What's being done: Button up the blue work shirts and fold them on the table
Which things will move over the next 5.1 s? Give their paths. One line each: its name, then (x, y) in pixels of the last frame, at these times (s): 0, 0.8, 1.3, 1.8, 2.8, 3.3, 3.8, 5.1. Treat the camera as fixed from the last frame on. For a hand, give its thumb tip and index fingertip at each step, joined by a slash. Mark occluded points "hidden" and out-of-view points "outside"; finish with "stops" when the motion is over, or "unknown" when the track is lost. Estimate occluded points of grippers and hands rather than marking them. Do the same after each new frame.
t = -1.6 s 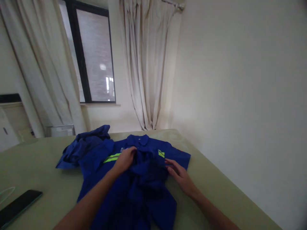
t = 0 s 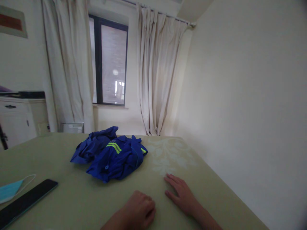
blue work shirt with neon stripes: (118, 158) (118, 157) (134, 162) (158, 184) (154, 164) (153, 156) (151, 161) (158, 186)
left hand: (152, 213)/(149, 216) (127, 170)/(127, 164) (150, 149)/(150, 145) (132, 174)/(130, 163) (137, 178)/(137, 167) (140, 141)/(136, 137) unknown
right hand: (166, 193)/(164, 178) (165, 192)/(163, 178) (167, 163)/(160, 162) (174, 158)/(171, 149) (182, 170)/(180, 165) (186, 143)/(184, 142) (171, 162)/(169, 157) (183, 160)/(182, 159)

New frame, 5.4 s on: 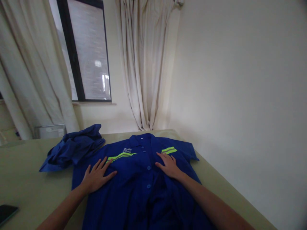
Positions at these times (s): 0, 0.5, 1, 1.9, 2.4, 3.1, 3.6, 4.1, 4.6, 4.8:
blue work shirt with neon stripes: (144, 180) (144, 181) (142, 182) (145, 187) (148, 188) (142, 175) (142, 176) (138, 175) (141, 179) (140, 179)
left hand: (116, 171)/(112, 160) (136, 182)/(139, 167) (143, 189)/(147, 181) outside/(144, 204) (91, 176)/(88, 176) (108, 145)/(103, 138) (133, 177)/(134, 163) (111, 220)/(125, 205) outside/(129, 212) outside/(129, 211)
right hand: (157, 163)/(157, 154) (151, 155)/(151, 147) outside/(163, 198) (164, 185)/(161, 170) (178, 155)/(180, 152) (177, 139)/(175, 137) (151, 163)/(152, 154) (189, 222)/(178, 191) (181, 218)/(178, 191) (170, 219)/(168, 193)

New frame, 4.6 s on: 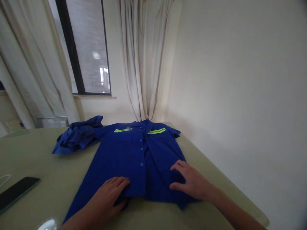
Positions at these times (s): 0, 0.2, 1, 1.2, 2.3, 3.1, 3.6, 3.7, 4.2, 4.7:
left hand: (120, 199)/(130, 185) (116, 198)/(130, 185) (142, 197)/(151, 181) (137, 184)/(145, 181) (147, 163)/(148, 165) (147, 167)/(149, 167) (148, 168)/(148, 167) stops
right hand: (171, 187)/(171, 170) (163, 189)/(162, 172) (150, 166)/(148, 153) (142, 181)/(140, 173) (149, 163)/(149, 167) (150, 166)/(153, 165) (148, 166)/(148, 165) (148, 166)/(147, 165) (148, 164)/(147, 165) (146, 169)/(147, 168)

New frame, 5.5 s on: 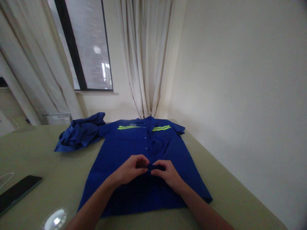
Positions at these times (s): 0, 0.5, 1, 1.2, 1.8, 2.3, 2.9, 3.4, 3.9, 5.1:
left hand: (148, 171)/(149, 166) (147, 169)/(150, 165) (148, 169)/(151, 169) (147, 170)/(151, 169) (144, 182)/(146, 177) (146, 197)/(147, 196) (145, 168)/(147, 166) (151, 159)/(154, 161) (154, 161)/(154, 162) (150, 161)/(151, 162)
right hand: (150, 172)/(151, 169) (150, 171)/(151, 171) (151, 171)/(152, 171) (151, 171)/(151, 171) (147, 180)/(147, 179) (153, 164)/(151, 170) (156, 170)/(154, 161) (153, 163)/(152, 156) (154, 162)/(154, 158) (156, 166)/(155, 163)

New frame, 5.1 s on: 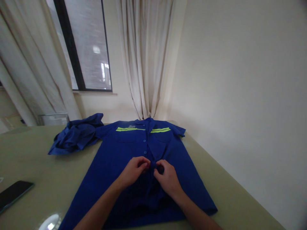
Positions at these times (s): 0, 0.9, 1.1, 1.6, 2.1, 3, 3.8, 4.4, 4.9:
left hand: (150, 165)/(150, 166) (145, 171)/(153, 163) (144, 171)/(152, 163) (144, 170)/(150, 168) (145, 172)/(146, 170) (146, 166)/(150, 167) (145, 167)/(149, 168) (148, 166)/(151, 165) (148, 167)/(150, 168)

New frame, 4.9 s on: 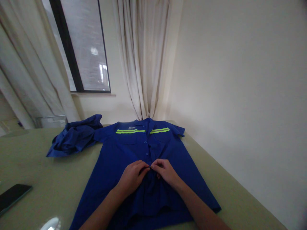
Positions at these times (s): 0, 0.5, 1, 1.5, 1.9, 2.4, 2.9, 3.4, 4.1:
left hand: (147, 167)/(149, 168) (143, 179)/(146, 166) (144, 160)/(147, 159) (144, 159)/(147, 159) (145, 158)/(148, 157) (144, 156)/(148, 154) (147, 152)/(145, 158) (146, 153)/(146, 157) (143, 157)/(145, 160)
right hand: (152, 166)/(151, 168) (149, 158)/(154, 156) (154, 155)/(154, 156) (149, 158)/(148, 156) (150, 156)/(148, 156) (150, 157)/(148, 156) (148, 154)/(148, 154) (147, 153)/(148, 153) (153, 157)/(149, 155)

